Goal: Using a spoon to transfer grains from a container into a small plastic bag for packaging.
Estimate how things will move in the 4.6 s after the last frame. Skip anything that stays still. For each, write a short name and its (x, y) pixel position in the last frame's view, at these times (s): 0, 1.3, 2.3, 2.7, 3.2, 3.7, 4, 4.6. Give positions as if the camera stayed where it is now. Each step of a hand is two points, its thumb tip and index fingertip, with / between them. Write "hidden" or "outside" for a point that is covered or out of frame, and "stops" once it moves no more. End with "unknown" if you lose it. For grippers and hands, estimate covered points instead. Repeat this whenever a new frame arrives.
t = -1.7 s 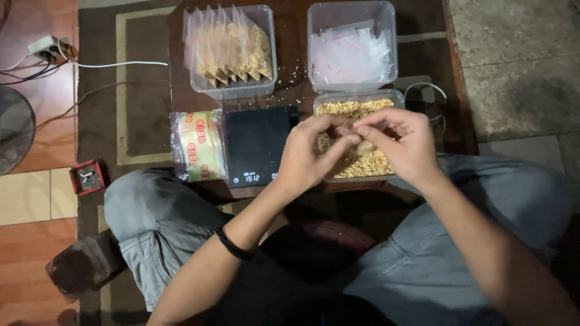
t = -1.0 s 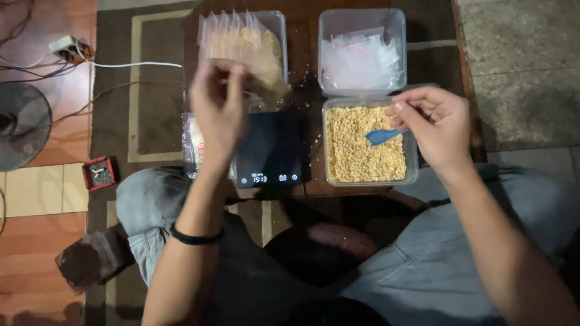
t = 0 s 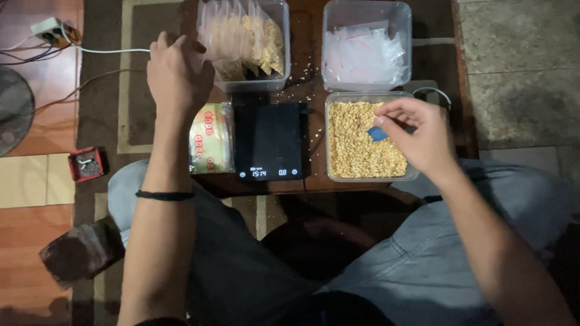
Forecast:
small clear zip bag: hidden (351, 59) (328, 119) (348, 135) (354, 141) (348, 129) (346, 133) (332, 158)
left hand: (202, 64)/(197, 53) (200, 57)/(200, 44) (315, 121)/(311, 124) (331, 143)/(325, 137) (343, 150)/(340, 144) (324, 128)/(320, 133) (326, 123)/(320, 134) (343, 145)/(340, 122)
right hand: (380, 123)/(376, 114) (372, 58)/(364, 55) (341, 122)/(332, 117) (357, 127)/(356, 120) (355, 151)/(366, 129) (378, 115)/(363, 125) (358, 136)/(358, 122) (347, 147)/(351, 142)

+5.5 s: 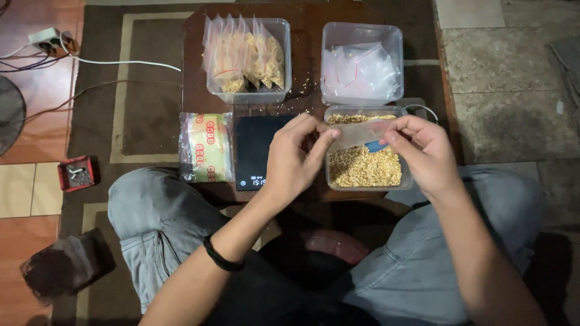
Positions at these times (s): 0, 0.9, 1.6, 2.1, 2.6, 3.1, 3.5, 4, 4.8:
small clear zip bag: (359, 134) (350, 156) (319, 140) (325, 142) (330, 144) (332, 145) (334, 147) (338, 148) (355, 145)
blue plastic spoon: (378, 145) hidden (376, 137) (365, 147) (367, 138) (358, 152) (377, 134) stops
left hand: (337, 132)/(328, 138) (358, 170)/(350, 152) (338, 156)/(329, 129) (341, 157)/(333, 133) (340, 160)/(334, 133) (339, 161)/(334, 134) (339, 161)/(332, 138) (341, 163)/(332, 141) (356, 164)/(340, 140)
right hand: (386, 134)/(383, 136) (356, 169)/(365, 166) (390, 139)/(393, 134) (372, 151)/(372, 144) (377, 136)/(372, 134) (364, 148)/(361, 146) (386, 134)/(385, 131) (390, 133)/(386, 133) (389, 127)/(385, 126)

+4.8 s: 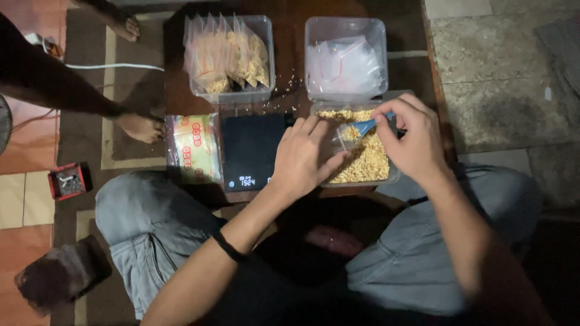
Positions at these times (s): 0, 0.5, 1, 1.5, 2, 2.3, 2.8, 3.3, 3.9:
small clear zip bag: (344, 138) (338, 137) (338, 132) (329, 136) (334, 138) (339, 139) (336, 138) (330, 131) (330, 129)
blue plastic spoon: (370, 124) (359, 132) (385, 118) (362, 141) (385, 114) (381, 116) (388, 113) (368, 135) (375, 127)
left hand: (345, 157)/(329, 134) (343, 156)/(328, 132) (346, 145)/(336, 117) (345, 141)/(337, 113) (349, 148)/(339, 118) (348, 153)/(339, 122) (349, 152)/(337, 126) (346, 142)/(334, 120) (346, 142)/(329, 118)
right hand: (378, 118)/(373, 117) (368, 125)/(365, 123) (402, 119)/(397, 111) (369, 138)/(367, 136) (402, 106)/(397, 105) (399, 109)/(397, 106) (408, 105)/(406, 101) (378, 131)/(375, 129) (388, 123)/(382, 121)

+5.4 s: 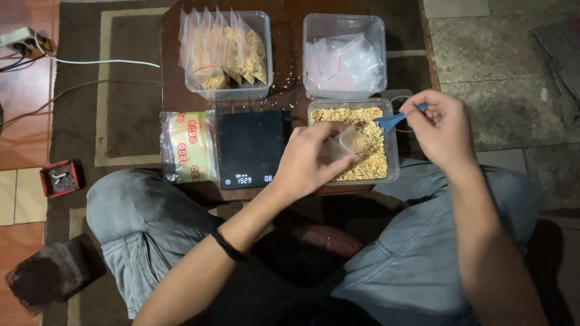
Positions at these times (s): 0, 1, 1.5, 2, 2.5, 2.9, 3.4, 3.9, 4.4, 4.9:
small clear zip bag: (342, 145) (334, 132) (342, 141) (338, 139) (330, 129) (334, 135) (336, 136) (337, 141) (335, 131) (337, 136)
blue plastic spoon: (395, 119) (365, 152) (397, 118) (395, 114) (367, 156) (372, 134) (380, 128) (370, 126) (370, 142) (390, 128)
left hand: (353, 159)/(345, 130) (346, 143)/(334, 120) (351, 159)/(343, 127) (349, 152)/(340, 129) (344, 140)/(330, 124) (350, 149)/(336, 127) (349, 151)/(336, 123) (348, 155)/(335, 128) (347, 142)/(335, 124) (350, 151)/(340, 126)
right hand: (408, 111)/(402, 110) (377, 149)/(367, 143) (416, 116)/(410, 109) (419, 111)/(411, 104) (379, 151)/(371, 155) (390, 132)/(383, 128) (395, 124)/(388, 120) (390, 125)/(386, 115) (389, 136)/(382, 135) (404, 124)/(397, 122)

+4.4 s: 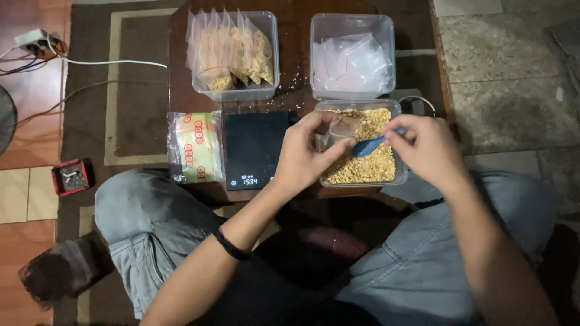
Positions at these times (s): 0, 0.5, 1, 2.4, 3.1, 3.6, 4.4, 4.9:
small clear zip bag: (338, 132) (341, 137) (344, 142) (323, 124) (323, 120) (325, 122) (335, 139) (332, 138)
blue plastic spoon: (374, 143) (395, 130) (377, 125) (351, 152) (347, 160) (351, 132) (375, 128) (363, 144)
left hand: (351, 144)/(338, 125) (353, 153)/(344, 127) (355, 155)/(346, 129) (340, 133)/(327, 112) (338, 131)/(325, 108) (341, 132)/(326, 108) (350, 155)/(337, 133) (348, 147)/(336, 128)
right hand: (394, 138)/(387, 136) (410, 125)/(403, 123) (401, 120)/(393, 115) (368, 153)/(361, 146) (365, 155)/(355, 149) (360, 139)/(357, 126) (388, 137)/(381, 125) (377, 139)/(372, 138)

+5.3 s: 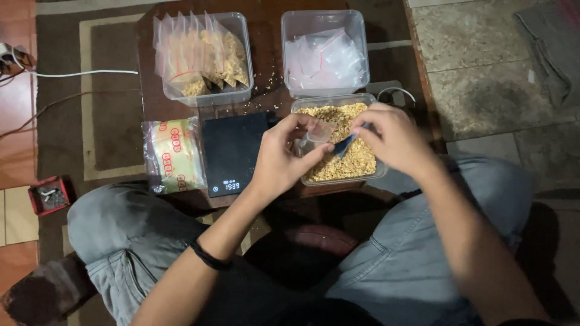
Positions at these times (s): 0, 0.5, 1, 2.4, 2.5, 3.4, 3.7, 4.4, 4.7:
blue plastic spoon: (348, 141) (372, 115) (367, 126) (373, 114) (364, 128) (375, 120) (370, 113) (363, 130) (359, 139)
left hand: (329, 149)/(314, 129) (336, 158)/(326, 129) (330, 150)/(320, 130) stops
right hand: (358, 133)/(355, 131) (388, 104)/(384, 105) (385, 116)/(384, 116) (394, 106)/(391, 102) (386, 122)/(380, 118) (392, 113)/(386, 111) (389, 110)/(384, 108) (382, 126)/(375, 121) (372, 133)/(369, 128)

